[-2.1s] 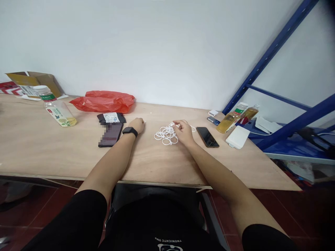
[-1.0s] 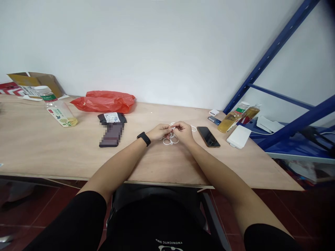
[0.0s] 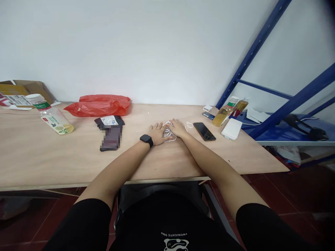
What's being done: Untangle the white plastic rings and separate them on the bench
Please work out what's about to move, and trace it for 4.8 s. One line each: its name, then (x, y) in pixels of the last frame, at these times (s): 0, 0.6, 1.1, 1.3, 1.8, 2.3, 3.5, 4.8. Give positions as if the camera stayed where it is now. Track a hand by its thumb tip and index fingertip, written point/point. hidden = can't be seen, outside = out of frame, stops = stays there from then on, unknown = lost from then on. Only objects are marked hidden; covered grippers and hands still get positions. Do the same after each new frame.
tangled pile of white plastic rings: (169, 132) (164, 128) (164, 124) (164, 123) (164, 122) (158, 122) stops
white plastic ring: (189, 125) (189, 125) (189, 125) (189, 125) (181, 125) (171, 125) (164, 133) (166, 145)
left hand: (172, 137)/(167, 124) (155, 127)/(152, 125) (156, 131)/(153, 130) (155, 129)/(153, 128) (154, 125)/(153, 124) (168, 131)/(166, 122) (163, 131)/(166, 133) (166, 128)/(164, 129)
right hand: (168, 124)/(168, 121) (176, 121)/(175, 120) (166, 137)/(164, 136) (164, 136)/(160, 132) (183, 123)/(184, 121) (171, 122)/(170, 117) (167, 131)/(166, 131) (166, 128)/(165, 127)

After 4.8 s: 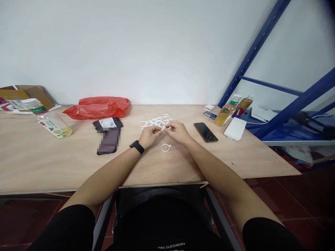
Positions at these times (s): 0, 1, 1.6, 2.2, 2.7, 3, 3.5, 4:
white plastic ring: (163, 130) (165, 130) (178, 141) stops
left hand: (165, 130)/(163, 131) (162, 131)/(160, 131) (154, 133)/(153, 134) (163, 130)/(161, 133) (162, 131)/(161, 133) (161, 132)/(161, 134) (161, 132)/(161, 134) (162, 128)/(160, 127)
right hand: (165, 129)/(164, 128) (168, 128)/(167, 129) (172, 134)/(171, 133) (165, 131)/(161, 129) (163, 131)/(159, 131) (162, 133)/(157, 133) (162, 132)/(158, 132) (163, 128)/(160, 127)

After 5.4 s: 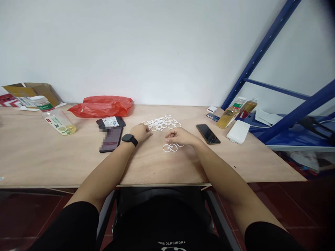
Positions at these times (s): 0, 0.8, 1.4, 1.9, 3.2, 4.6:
white plastic ring: hidden (157, 130) (167, 130) (167, 131) (166, 144) (168, 147)
left hand: (152, 132)/(148, 131) (158, 123)/(157, 127) (168, 132)/(165, 134) (169, 134)/(167, 135) (154, 131)/(151, 130) (167, 135)/(166, 132)
right hand: (166, 142)/(166, 139) (167, 132)/(165, 129) (169, 126)/(169, 124) (169, 129)/(168, 129) (166, 141)/(166, 140) (169, 127)/(168, 126)

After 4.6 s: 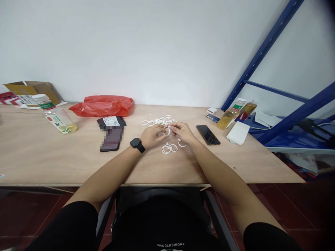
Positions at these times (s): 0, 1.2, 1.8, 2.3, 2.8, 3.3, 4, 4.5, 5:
white plastic ring: (167, 131) (172, 146) stops
white plastic ring: hidden hidden hidden hidden hidden hidden (161, 130) (169, 130) (167, 129)
left hand: (167, 136)/(166, 132) (154, 131)/(149, 129) (165, 133)/(163, 135) (166, 134)/(163, 134) (162, 134)/(161, 131) (158, 133)/(157, 132) (162, 133)/(160, 134) (168, 135)/(168, 134) (167, 134)/(167, 133)
right hand: (169, 127)/(168, 126) (168, 142)/(170, 143) (165, 134)/(163, 131) (164, 134)/(164, 134) (167, 139)/(169, 139) (171, 137)/(169, 136) (169, 133)/(168, 133) (171, 126)/(170, 124) (169, 126)/(169, 125)

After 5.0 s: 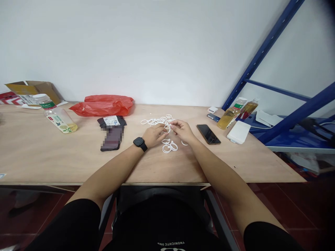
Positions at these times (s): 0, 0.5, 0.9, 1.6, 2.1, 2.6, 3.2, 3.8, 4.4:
white plastic ring: (167, 128) (169, 129) (164, 137) (155, 143) stops
white plastic ring: hidden hidden hidden (156, 126) (164, 133) (164, 133) (164, 127) (161, 140) (161, 142)
left hand: (167, 134)/(167, 132) (167, 134)/(168, 131) (159, 131)/(157, 132) (155, 123)/(156, 121) (167, 130)/(165, 130) (167, 130)/(164, 131) (165, 129)/(162, 129) (167, 139)/(165, 141) (163, 128)/(163, 131)
right hand: (169, 125)/(169, 125) (170, 125)/(171, 125) (168, 135)/(166, 135) (164, 137)/(161, 134) (166, 129)/(165, 128) (166, 130)/(165, 131) (168, 125)/(166, 125) (174, 128)/(172, 129) (169, 128)/(166, 127)

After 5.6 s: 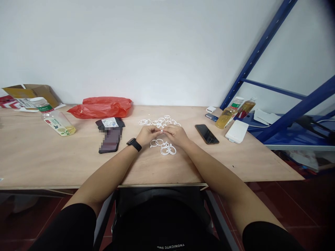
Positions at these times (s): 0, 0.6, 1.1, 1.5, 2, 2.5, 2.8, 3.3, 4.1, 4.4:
white plastic ring: (162, 131) (161, 132) (162, 137) (163, 141) stops
left hand: (164, 132)/(161, 133) (161, 129)/(162, 130) (163, 137)/(163, 136) (167, 142)/(166, 142) (158, 124)/(158, 128) (161, 128)/(161, 126) (162, 128)/(163, 127) (164, 129)/(162, 130) (163, 129)/(165, 128) (163, 128)/(166, 127)
right hand: (163, 131)/(160, 131) (163, 130)/(157, 129) (173, 126)/(169, 121) (169, 130)/(166, 127) (165, 130)/(161, 130) (163, 129)/(161, 125) (162, 129)/(161, 126) (163, 129)/(164, 129) stops

